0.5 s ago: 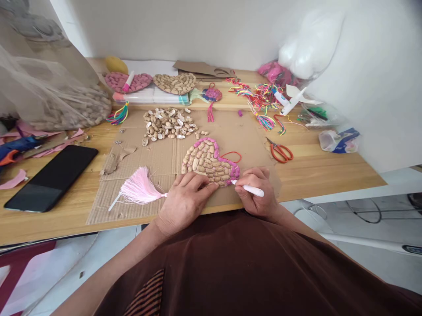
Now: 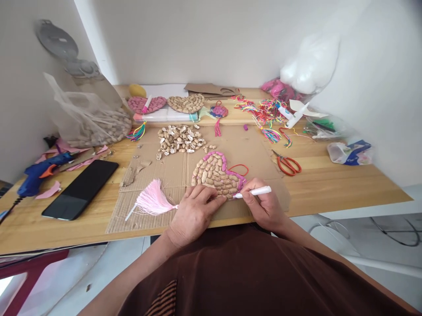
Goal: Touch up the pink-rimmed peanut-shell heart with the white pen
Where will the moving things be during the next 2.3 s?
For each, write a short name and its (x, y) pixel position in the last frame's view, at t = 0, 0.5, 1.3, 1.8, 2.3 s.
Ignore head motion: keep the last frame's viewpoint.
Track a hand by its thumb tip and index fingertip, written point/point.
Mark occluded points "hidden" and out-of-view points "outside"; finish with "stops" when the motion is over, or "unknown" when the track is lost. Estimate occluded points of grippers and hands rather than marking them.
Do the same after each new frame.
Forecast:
white marker pen: (254, 192) (272, 187) (273, 190) (277, 187) (274, 164)
left hand: (216, 205)/(226, 199) (211, 203)/(223, 197) (205, 207)/(222, 207) (200, 200)/(218, 194) (203, 199)/(216, 197)
right hand: (245, 192)/(243, 195) (262, 186)/(257, 181) (264, 192)/(256, 187) (258, 204)/(260, 186) (272, 174)/(263, 173)

